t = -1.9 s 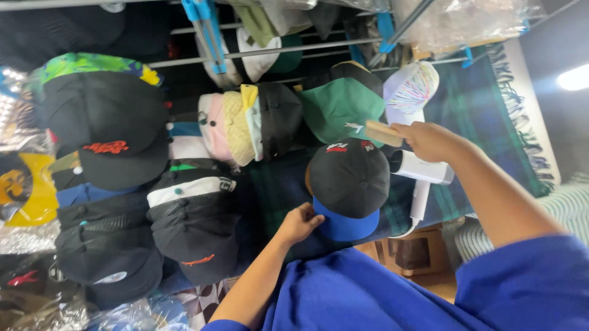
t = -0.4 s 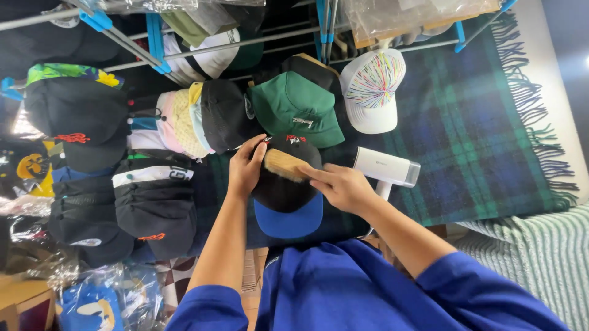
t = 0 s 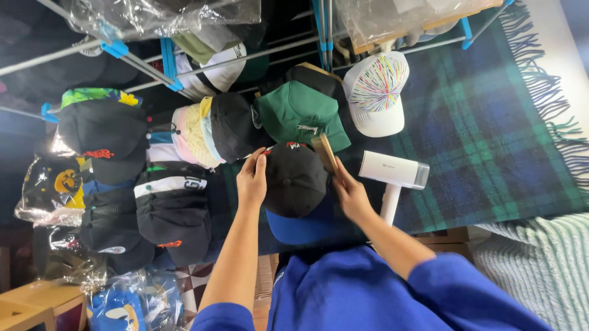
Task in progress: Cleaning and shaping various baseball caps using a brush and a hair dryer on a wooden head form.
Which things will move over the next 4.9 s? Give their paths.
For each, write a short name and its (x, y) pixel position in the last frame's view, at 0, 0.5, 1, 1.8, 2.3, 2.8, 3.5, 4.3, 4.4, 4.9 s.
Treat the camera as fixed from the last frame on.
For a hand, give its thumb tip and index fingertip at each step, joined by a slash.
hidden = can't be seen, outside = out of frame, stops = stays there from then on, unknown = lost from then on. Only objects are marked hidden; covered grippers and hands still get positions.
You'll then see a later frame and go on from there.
wooden brush: (327, 156) (326, 152) (324, 226) (277, 229) (337, 234) (336, 182) (319, 175) (327, 156) (321, 153) (250, 184)
left hand: (262, 156)/(263, 149) (287, 175)/(293, 154) (293, 177)/(293, 149) (290, 177)/(290, 151) (289, 178)/(289, 153) (288, 178)/(288, 155) (285, 175)/(287, 155) (259, 181)/(257, 163) (254, 182)/(251, 167) (289, 224)/(287, 217)
right hand: (334, 181)/(335, 156) (334, 170)/(335, 150) (322, 252)/(333, 233) (289, 250)/(282, 240) (347, 261)/(345, 253) (336, 201)/(345, 186) (321, 201)/(331, 183) (344, 174)/(340, 156) (341, 176)/(337, 154) (275, 184)/(269, 181)

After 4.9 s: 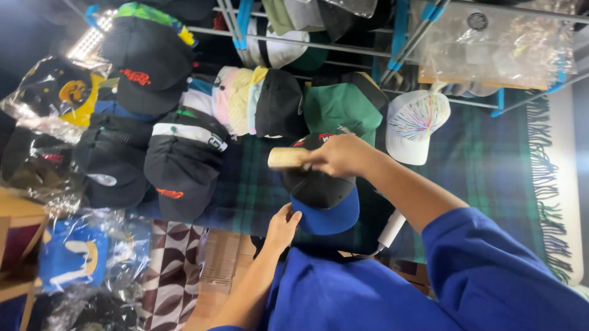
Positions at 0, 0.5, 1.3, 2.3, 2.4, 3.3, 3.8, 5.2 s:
wooden brush: (293, 158) (328, 178) (383, 209) (356, 220) stops
white hair dryer: (392, 227) (392, 227) (392, 227) (392, 227) (418, 200) (399, 155) (356, 126) (212, 107)
left hand: (300, 212)/(296, 205) (293, 208)/(294, 205) (285, 205)/(284, 206) (286, 206)/(285, 207) (287, 205)/(286, 205) (321, 147)/(324, 134) (311, 144)/(315, 134) (278, 198)/(283, 181)
right hand: (314, 167)/(306, 163) (280, 165)/(286, 168) (389, 227)/(388, 220) (380, 217)/(377, 221) (396, 216)/(398, 222) (392, 189)/(407, 170) (374, 157)/(382, 136) (293, 138)/(289, 123)

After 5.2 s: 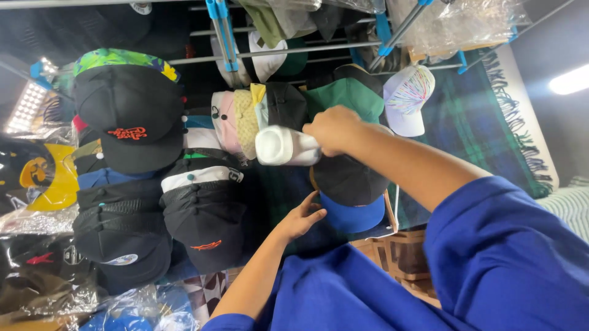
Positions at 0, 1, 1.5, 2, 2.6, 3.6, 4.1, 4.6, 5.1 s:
black cap with blue brim: (351, 187) (347, 180) (349, 174) (346, 171) (352, 173) (337, 178) (345, 180) (349, 176) (349, 177)
white hair dryer: (288, 147) (426, 163) (428, 166) (416, 194) (433, 210) (420, 120) (386, 119) (431, 185) (437, 178)
left hand: (326, 210)/(317, 192) (328, 204)/(325, 201) (371, 203)/(366, 213) (374, 198)/(370, 203) (365, 208)/(363, 217) (300, 175)/(300, 181) (328, 208)/(329, 216) (349, 212)/(347, 221) (344, 210)/(341, 220)
right hand: (327, 148)/(316, 135) (423, 190)/(424, 191) (430, 194)/(428, 185) (423, 224)/(428, 214) (415, 235)/(422, 234) (421, 154)/(421, 146) (393, 153)/(393, 144) (431, 219)/(433, 213) (423, 201)/(424, 200)

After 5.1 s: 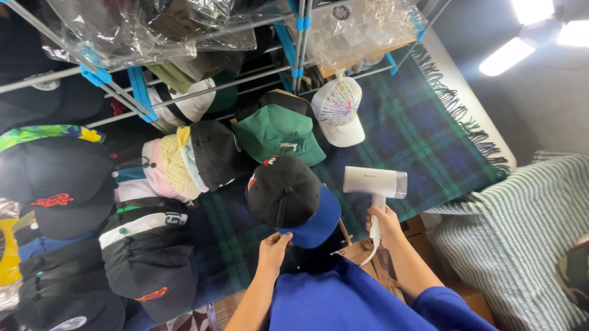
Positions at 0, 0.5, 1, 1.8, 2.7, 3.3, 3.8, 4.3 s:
wooden brush: (344, 230) (344, 230) (338, 175) (314, 176) (257, 150) (283, 257) (363, 232) (336, 189)
white hair dryer: (375, 187) (372, 170) (369, 177) stops
left hand: (290, 234)/(287, 246) (270, 237)/(273, 244) (278, 232)/(268, 232) (284, 235)/(271, 231) (278, 240)/(278, 243) (280, 244)/(283, 247) (256, 251)/(265, 232) (264, 219)/(246, 200)
right hand: (368, 211)/(371, 209) (369, 194)/(384, 177) (340, 209)/(338, 189) (326, 181)/(323, 173) (289, 148)/(293, 145) (300, 283)/(299, 266) (373, 250)/(378, 242) (354, 212)/(350, 201)

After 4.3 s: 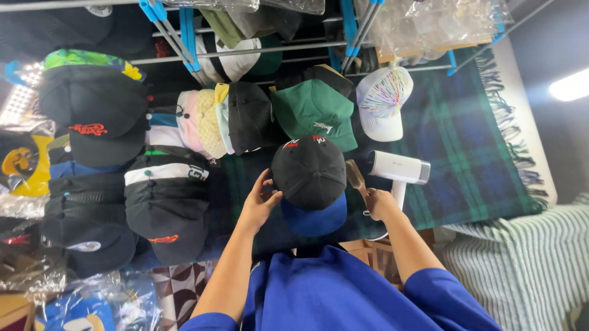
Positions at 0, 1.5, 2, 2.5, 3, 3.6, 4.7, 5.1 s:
black cap with blue brim: (310, 183) (332, 209) (325, 204) (306, 212) (340, 201) (343, 211) (319, 202) (323, 202)
wooden brush: (357, 180) (398, 153) stops
left hand: (282, 193)/(268, 171) (290, 208)/(292, 204) (279, 197)/(280, 193) (255, 192)/(258, 187) (294, 180)/(301, 174) (301, 189)/(306, 181) (278, 196)/(280, 196) (277, 198)/(279, 197)
right hand: (369, 207)/(367, 195) (368, 172)/(368, 170) (361, 161)/(358, 158) (367, 174)/(349, 181) (381, 178)/(375, 179) (396, 165)/(345, 167) (347, 181)/(344, 183) (359, 167)/(361, 157)

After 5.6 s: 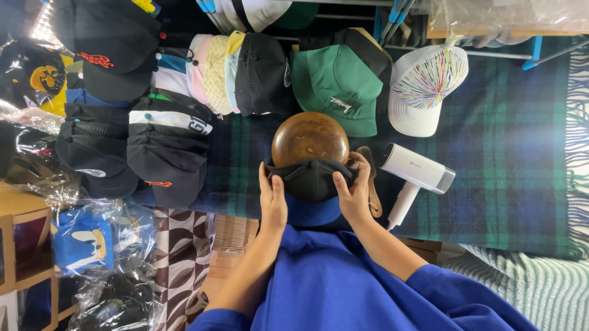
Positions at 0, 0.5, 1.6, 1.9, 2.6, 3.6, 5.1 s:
black cap with blue brim: (313, 188) (316, 185) (336, 242) (308, 226) (152, 157) (114, 75) (94, 59)
left hand: (274, 175)/(263, 164) (291, 165)/(264, 156) (242, 244)/(284, 185) (206, 226)/(257, 169) (114, 128)/(145, 132) (65, 67)/(56, 59) (54, 28)/(57, 26)
right hand: (337, 171)/(350, 167) (339, 159)/(350, 147) (450, 179)/(415, 138) (420, 140)/(377, 114) (136, 107)/(137, 113) (151, 58)/(167, 58) (124, 33)/(126, 30)

